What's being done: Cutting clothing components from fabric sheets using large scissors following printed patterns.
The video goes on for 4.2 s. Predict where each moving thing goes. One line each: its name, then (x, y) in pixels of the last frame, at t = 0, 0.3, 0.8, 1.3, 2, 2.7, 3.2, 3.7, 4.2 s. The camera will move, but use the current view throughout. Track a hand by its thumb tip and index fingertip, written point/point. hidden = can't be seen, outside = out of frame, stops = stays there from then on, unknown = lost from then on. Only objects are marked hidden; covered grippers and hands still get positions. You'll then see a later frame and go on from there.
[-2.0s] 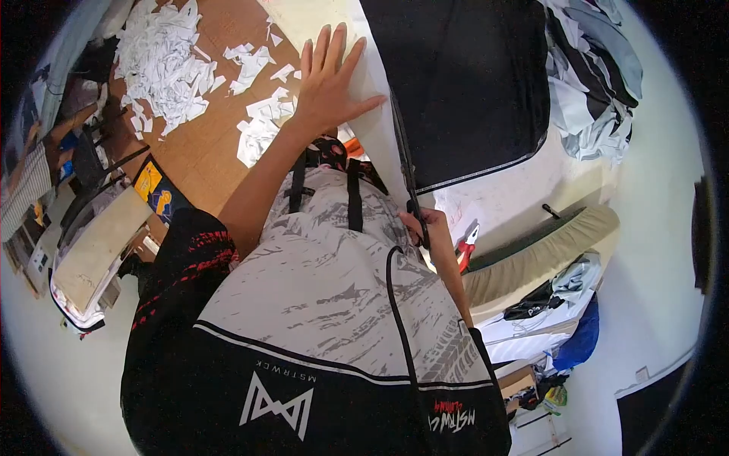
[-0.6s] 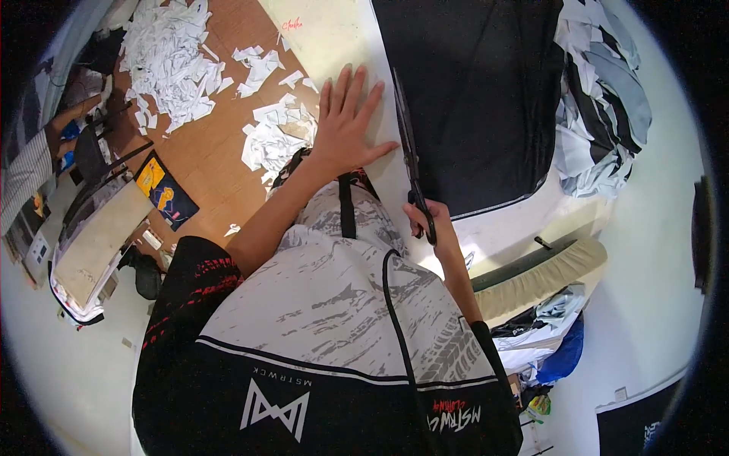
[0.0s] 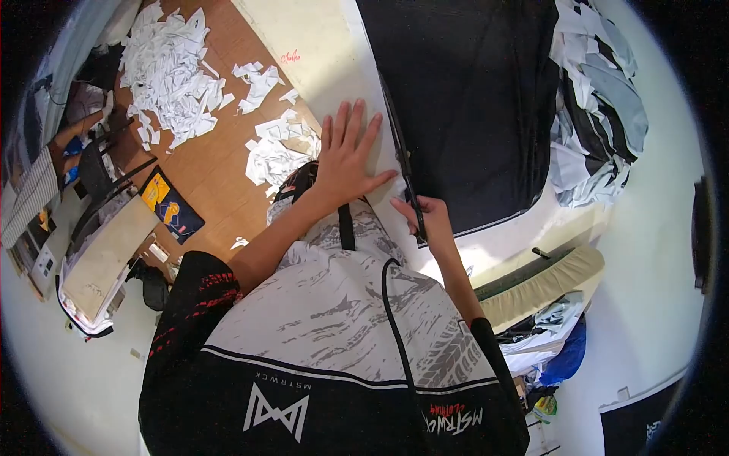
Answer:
large black-handled scissors: (407, 171) (404, 159) (400, 139) (397, 121) (389, 103) (371, 63) (450, 178) (471, 242) (355, 188)
left hand: (392, 172)/(380, 116) (393, 174)/(382, 117) (378, 174)/(383, 123) (362, 38)/(351, 0) (362, 48)/(351, 4) (355, 47)/(345, 2) (353, 28)/outside (328, 67)/(314, 30) (309, 9)/outside
right hand: (393, 203)/(405, 216) (392, 191)/(402, 205) (389, 171)/(401, 187) (386, 157)/(398, 177) (378, 142)/(389, 157) (354, 102)/(369, 126) (415, 195)/(427, 203) (441, 244)/(447, 251) (328, 209)/(322, 221)

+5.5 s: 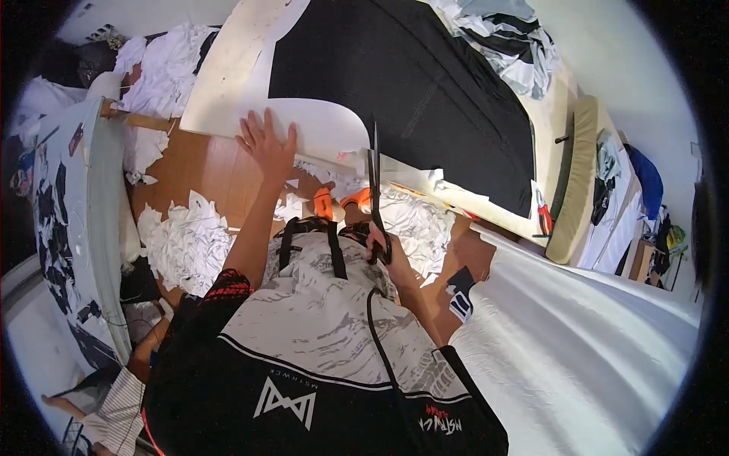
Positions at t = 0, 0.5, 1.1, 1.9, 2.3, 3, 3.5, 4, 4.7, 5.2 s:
large black-handled scissors: (376, 205) (372, 198) (382, 205) (376, 190) (378, 184) (362, 159) (343, 143) (335, 139) (312, 133) (293, 127)
left hand: (293, 126)/(269, 110) (293, 127)/(270, 110) (299, 129)/(267, 111) (332, 161)/(287, 130) (320, 172)/(275, 143) (314, 179)/(267, 149) (315, 182)/(267, 151) unknown
right hand: (374, 226)/(371, 244) (367, 220)/(367, 237) (381, 232)/(383, 250) (379, 223)/(397, 239) (389, 217)/(405, 226) (381, 184)/(404, 189) (368, 162)/(393, 160) (361, 155)/(385, 155) (339, 153)/(363, 148) (319, 140)/(348, 131)

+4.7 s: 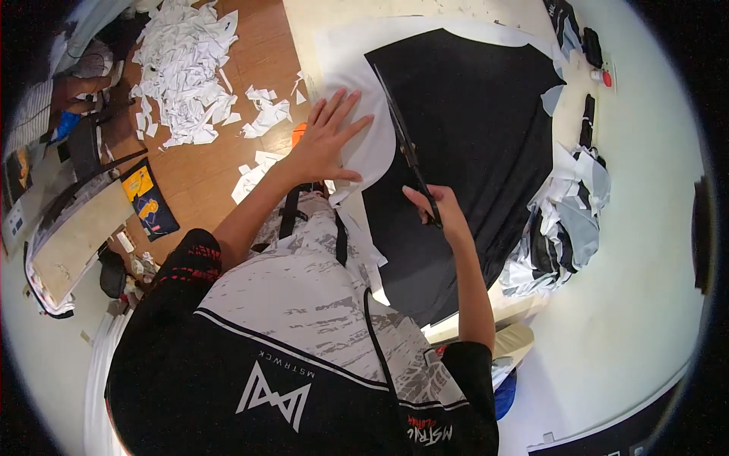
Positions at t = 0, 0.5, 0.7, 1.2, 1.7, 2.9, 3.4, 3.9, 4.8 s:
large black-handled scissors: (409, 154) (409, 133) (411, 129) (401, 104) (432, 209) (360, 218) (371, 206) (372, 204) (399, 201)
white fabric offcut: (364, 125) (364, 125) (364, 125) (364, 125) (353, 111) hidden hidden hidden hidden
right hand: (404, 192)/(416, 208) (408, 168)/(427, 190) (411, 166)/(428, 188) (403, 137)/(414, 158) (404, 223)/(415, 230) (330, 247)/(320, 250) (340, 226)/(326, 231) (342, 223)/(323, 237) (374, 212)/(353, 225)

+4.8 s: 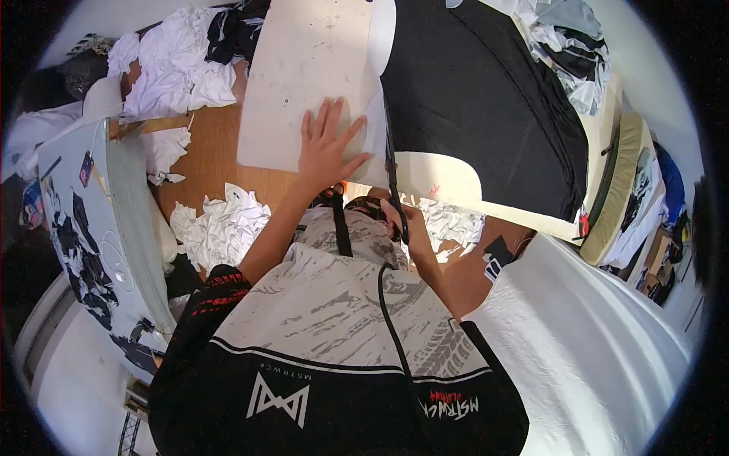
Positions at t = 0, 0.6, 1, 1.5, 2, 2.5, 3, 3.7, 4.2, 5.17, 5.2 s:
large black-handled scissors: (392, 171) (398, 196) (391, 167) (391, 166) (419, 222) (477, 213) (536, 167) (509, 210) (442, 224) (454, 202) (454, 202)
black shirt panel printed on white fabric: (481, 105) (481, 105) (481, 105) (481, 105) (499, 119) (483, 135) (468, 128) (518, 119) (511, 133) stops
left hand: (368, 154)/(364, 118) (362, 124)/(364, 96) (372, 130)/(369, 94) (374, 134)/(370, 94) (362, 109)/(358, 82) (361, 136)/(361, 99) (414, 84)/(415, 52) (450, 107)/(451, 74) (435, 137)/(432, 104) (449, 147)/(446, 115) (449, 147)/(446, 115)
right hand: (382, 202)/(387, 221) (398, 243)/(405, 257) (386, 200)/(392, 223) (380, 199)/(386, 219) (404, 270)/(407, 274) (453, 220)/(451, 226) (512, 180)/(519, 185) (496, 226)/(498, 230) (435, 267)/(428, 275) (443, 229)/(441, 246) (443, 231)/(441, 246)

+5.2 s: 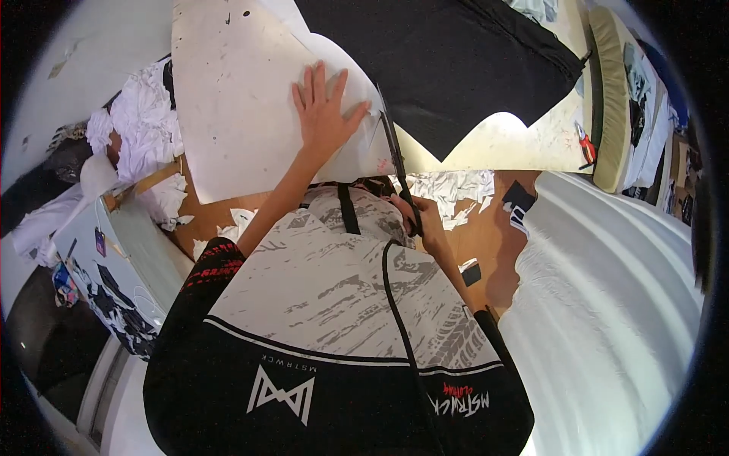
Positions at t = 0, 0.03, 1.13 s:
left hand: (365, 105)/(345, 74) (365, 105)/(345, 74) (350, 113)/(325, 78)

